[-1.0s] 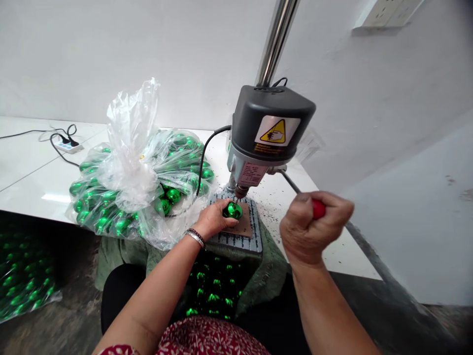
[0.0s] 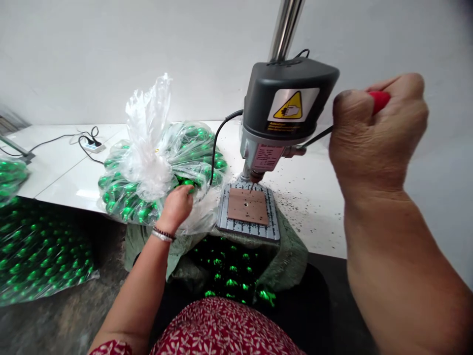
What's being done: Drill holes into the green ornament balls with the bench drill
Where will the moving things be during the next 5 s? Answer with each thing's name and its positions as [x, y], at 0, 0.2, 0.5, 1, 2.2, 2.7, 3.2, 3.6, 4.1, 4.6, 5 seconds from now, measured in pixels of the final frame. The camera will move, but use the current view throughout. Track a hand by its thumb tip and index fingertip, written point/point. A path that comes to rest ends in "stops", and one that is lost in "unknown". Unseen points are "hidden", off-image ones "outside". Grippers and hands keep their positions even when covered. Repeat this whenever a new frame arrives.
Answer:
drill feed lever with red knob: [377, 102] [376, 102] [378, 100] [375, 100] [369, 78] [370, 78] [373, 80] [377, 139] [363, 167] [346, 184] [370, 146]
shiny green ornament ball: hidden [179, 196] [196, 193] [229, 201] [237, 193] [242, 197] [248, 200] stops
left hand: [192, 198]/[197, 191] [181, 202]/[178, 190] [201, 201]/[196, 187] [232, 201]/[227, 191] [243, 198]/[236, 184] [246, 206]/[244, 187] [251, 210]/[249, 189] [251, 210]/[249, 189] [251, 211]/[248, 189] [251, 211]/[248, 191] [252, 211]/[249, 194]
right hand: [358, 90]/[350, 107] [359, 91]/[346, 105] [353, 91]/[349, 106] [345, 92]/[361, 102] [350, 67]/[369, 83] [351, 65]/[371, 82] [346, 74]/[369, 89] [353, 129]/[359, 139] [340, 155]/[346, 160] [326, 173]/[329, 176] [340, 141]/[344, 148]

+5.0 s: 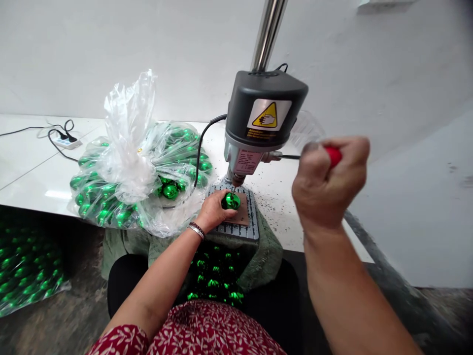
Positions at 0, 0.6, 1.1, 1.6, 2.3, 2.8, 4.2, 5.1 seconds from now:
drill feed lever with red knob: [332, 156] [337, 127] [338, 128] [338, 126] [338, 126] [339, 127] [316, 187] [338, 118]
shiny green ornament ball: [170, 190] [170, 190] [178, 191] [218, 198] [227, 196] [231, 201] [232, 202] [231, 244]
left hand: [235, 212]/[233, 196] [201, 212]/[203, 199] [182, 196]/[178, 186] [222, 198]/[219, 194] [233, 201]/[228, 194] [235, 209]/[230, 191] [236, 211]/[232, 195] [231, 255]/[234, 229]
right hand: [309, 150]/[313, 156] [314, 121]/[317, 127] [314, 120]/[315, 127] [311, 116]/[323, 126] [319, 115]/[328, 124] [315, 115]/[329, 125] [301, 176]/[301, 178] [319, 108]/[323, 122]

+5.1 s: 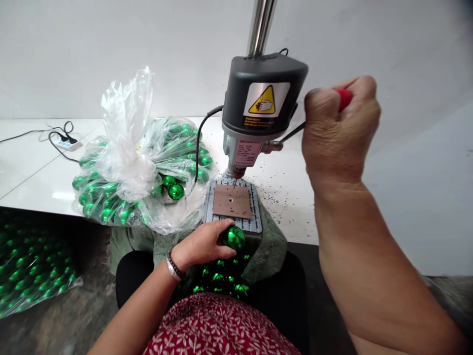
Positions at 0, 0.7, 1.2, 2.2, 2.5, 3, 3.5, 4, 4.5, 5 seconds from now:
drill feed lever with red knob: [342, 99] [344, 98] [343, 98] [342, 92] [343, 92] [344, 113] [333, 151] [321, 169] [303, 190] [340, 100]
shiny green ornament ball: [176, 191] [178, 188] [192, 190] [229, 190] [234, 195] [234, 194] [234, 195] [233, 195] [233, 196] [230, 214]
left hand: [234, 248]/[236, 222] [182, 194]/[175, 184] [191, 189]/[192, 181] [235, 197]/[228, 185] [237, 204]/[233, 185] [237, 205]/[232, 185] [237, 205]/[231, 185] [238, 205]/[232, 185] [237, 205]/[233, 186] [233, 227]/[231, 205]
right hand: [322, 89]/[326, 104] [321, 89]/[323, 104] [316, 90]/[325, 103] [314, 80]/[336, 97] [315, 81]/[336, 96] [317, 101]/[332, 114] [311, 139]/[318, 148] [303, 157]/[305, 163] [291, 175]/[296, 177] [312, 95]/[321, 107]

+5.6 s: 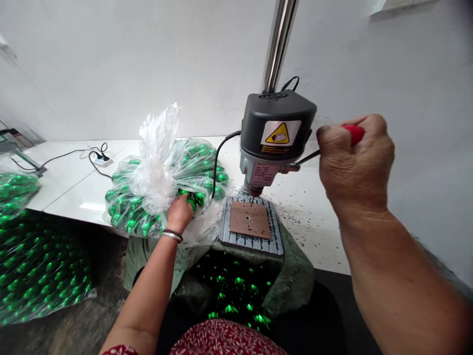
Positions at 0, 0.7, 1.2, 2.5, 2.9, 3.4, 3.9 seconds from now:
drill feed lever with red knob: [353, 134] [353, 134] [344, 112] [349, 110] stops
shiny green ornament ball: [190, 202] [210, 208] hidden [245, 208] [242, 207] [244, 206] hidden
left hand: [190, 203]/[189, 196] [210, 206]/[212, 199] unknown
right hand: [326, 128]/[332, 134] [328, 128]/[337, 136] [321, 106]/[334, 120] [327, 101]/[345, 116] stops

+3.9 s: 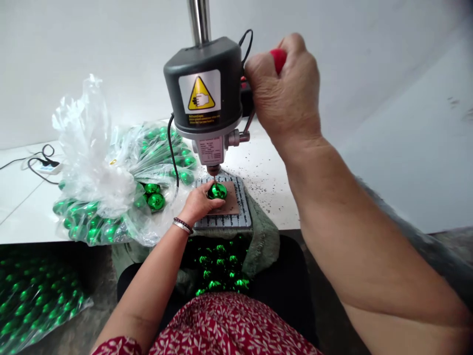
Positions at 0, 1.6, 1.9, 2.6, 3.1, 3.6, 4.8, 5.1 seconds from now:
drill feed lever with red knob: [277, 60] [286, 90] [283, 91] [285, 96] [284, 137] [279, 160] [279, 74] [280, 73]
right hand: [255, 54]/[274, 70] [258, 82]/[283, 91] [260, 82]/[282, 92] [256, 95]/[275, 105] [262, 130]/[272, 135] [260, 151]/[265, 154] [258, 75]/[268, 85] [259, 74]/[268, 84]

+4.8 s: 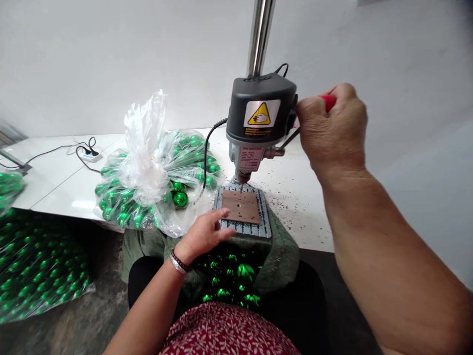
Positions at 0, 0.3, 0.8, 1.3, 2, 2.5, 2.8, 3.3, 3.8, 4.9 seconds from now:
drill feed lever with red knob: [327, 103] [328, 102] [331, 101] [327, 101] [329, 101] [330, 114] [331, 122] [335, 122] [335, 125] [324, 164]
shiny green ornament ball: [180, 199] [181, 198] [201, 194] [229, 195] [239, 200] stops
left hand: [232, 230]/[230, 212] [184, 194]/[180, 193] [201, 196]/[200, 185] [235, 197]/[229, 189] [243, 209]/[237, 194] [244, 211]/[237, 195] [244, 211]/[238, 195] [246, 209]/[239, 193] stops
right hand: [306, 101]/[315, 110] [308, 100]/[316, 109] [308, 100]/[318, 110] [305, 97]/[319, 107] [308, 95]/[325, 105] [305, 109]/[317, 119] [302, 117]/[315, 124] [307, 118]/[317, 124] [308, 121]/[317, 127] [303, 155]/[310, 163]

